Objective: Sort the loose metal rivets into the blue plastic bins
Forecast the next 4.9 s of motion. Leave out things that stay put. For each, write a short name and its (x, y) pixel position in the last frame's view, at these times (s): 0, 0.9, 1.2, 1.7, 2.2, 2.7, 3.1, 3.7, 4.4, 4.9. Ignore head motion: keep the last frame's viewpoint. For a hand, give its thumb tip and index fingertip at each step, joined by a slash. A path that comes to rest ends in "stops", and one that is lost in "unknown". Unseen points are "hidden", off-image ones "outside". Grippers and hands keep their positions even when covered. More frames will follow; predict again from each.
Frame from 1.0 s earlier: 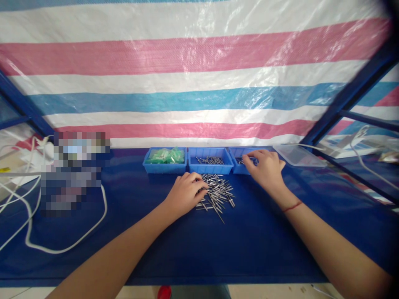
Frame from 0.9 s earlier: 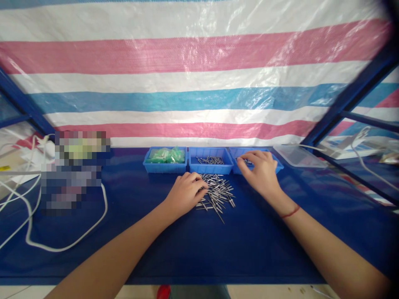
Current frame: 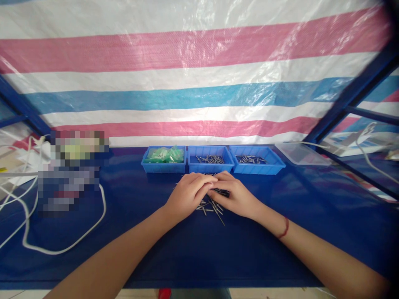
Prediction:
metal rivet: hidden (212, 180) (213, 181) (212, 178) (250, 146) hidden hidden hidden hidden hidden
metal rivet: hidden hidden hidden hidden hidden hidden (211, 178) (211, 176) (230, 162) hidden
left hand: (211, 185)/(217, 183) (211, 184)/(212, 184) (212, 185)/(212, 184) (209, 183)/(209, 181) (209, 192)/(208, 186) (208, 185)/(208, 184) (210, 182)/(212, 182) (208, 179)/(209, 178) (207, 184)/(209, 184) (206, 190)/(206, 188)
right hand: (210, 194)/(202, 190) (212, 189)/(206, 189) (212, 189)/(207, 189) (219, 179)/(217, 179) (255, 150)/(253, 148) (232, 168)/(228, 163) (212, 189)/(208, 190) (216, 182)/(211, 180) (235, 165)/(232, 162) (248, 155)/(247, 151)

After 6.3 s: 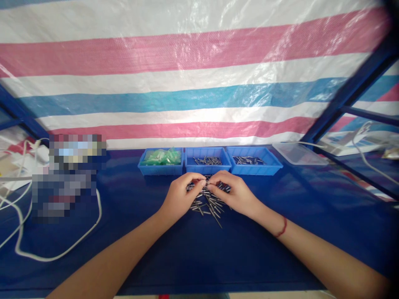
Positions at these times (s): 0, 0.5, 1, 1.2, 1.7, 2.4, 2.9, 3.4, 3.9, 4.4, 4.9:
metal rivet: (207, 181) (239, 152) hidden hidden hidden hidden hidden hidden hidden hidden hidden
left hand: (204, 183)/(206, 182) (210, 198)/(209, 189) (205, 193)/(204, 195) (201, 187)/(202, 190) (204, 184)/(205, 184) (203, 185)/(204, 184) (207, 196)/(207, 196) (204, 188)/(206, 190) (205, 185)/(206, 185) stops
right hand: (210, 187)/(208, 188) (242, 154)/(242, 157) (223, 173)/(221, 172) (211, 192)/(212, 193) (209, 188)/(207, 193) (214, 180)/(212, 183) (244, 155)/(243, 154) (210, 190)/(209, 194) (214, 182)/(212, 185) (210, 189)/(207, 195) (214, 181)/(213, 185)

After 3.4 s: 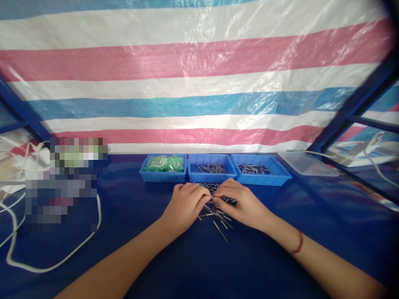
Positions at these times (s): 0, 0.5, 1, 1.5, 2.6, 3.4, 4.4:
left hand: (209, 197)/(210, 200) (210, 194)/(211, 194) (210, 194)/(211, 191) (208, 194)/(210, 193) (191, 216)/(188, 220) (196, 205)/(195, 207) (204, 190)/(204, 188)
right hand: (216, 201)/(214, 204) (220, 191)/(218, 195) (216, 199)/(213, 206) (220, 191)/(219, 195) (220, 221)/(218, 219) (210, 194)/(209, 201) (207, 184)/(206, 186)

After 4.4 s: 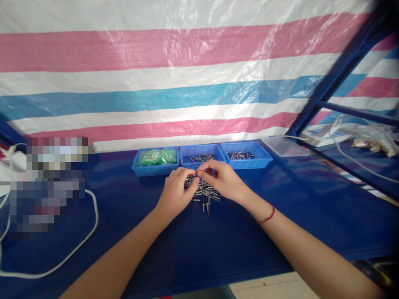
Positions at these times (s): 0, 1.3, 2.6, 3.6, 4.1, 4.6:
metal rivet: (196, 174) (233, 145) hidden hidden hidden hidden
left hand: (196, 179)/(197, 177) (199, 184)/(196, 185) (204, 211)/(202, 211) (205, 202)/(201, 205) (194, 179)/(192, 187) (196, 178)/(194, 182)
right hand: (199, 172)/(198, 175) (233, 146)/(233, 150) (198, 179)/(204, 188) (201, 175)/(207, 185) (200, 175)/(199, 178) (197, 171)/(201, 176)

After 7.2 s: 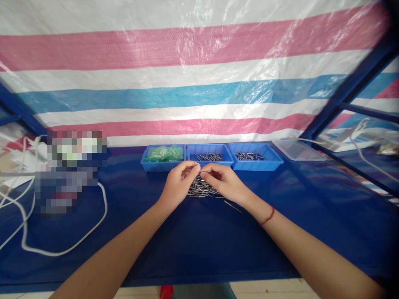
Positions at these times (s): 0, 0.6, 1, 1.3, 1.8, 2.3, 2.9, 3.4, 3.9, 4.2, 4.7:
metal rivet: (201, 169) (202, 168) (240, 140) hidden hidden hidden hidden hidden hidden hidden hidden
left hand: (200, 168)/(200, 168) (200, 170)/(201, 171) (206, 180)/(208, 178) (229, 207)/(230, 203) (200, 171)/(202, 173) (200, 171)/(201, 172) (203, 175)/(204, 175) (198, 169)/(199, 166) (206, 185)/(206, 180) (204, 183)/(203, 185) (198, 174)/(199, 177)
right hand: (200, 174)/(201, 180) (205, 173)/(205, 169) (244, 142)/(242, 141) (243, 146)/(241, 141) (218, 163)/(214, 162) (203, 170)/(204, 172) (206, 169)/(206, 171) (210, 167)/(211, 173) (248, 147)/(249, 145) (218, 160)/(218, 160) (206, 178)/(203, 175)

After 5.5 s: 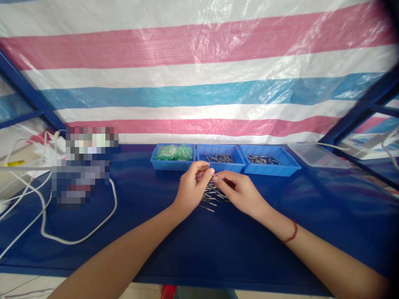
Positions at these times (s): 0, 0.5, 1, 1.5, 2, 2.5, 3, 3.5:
metal rivet: (213, 174) (214, 172) (215, 171) (267, 145) hidden hidden hidden hidden
left hand: (211, 171)/(210, 169) (212, 171)/(212, 172) (211, 171)/(212, 171) (226, 205)/(227, 190) (224, 197)/(223, 196) (223, 194)/(220, 193) (216, 178)/(217, 179) (220, 181)/(221, 181)
right hand: (214, 180)/(215, 189) (216, 178)/(211, 181) (219, 174)/(218, 174) (266, 147)/(266, 148) (238, 161)/(236, 153) (226, 173)/(222, 174) (221, 174)/(221, 177) (221, 175)/(223, 177)

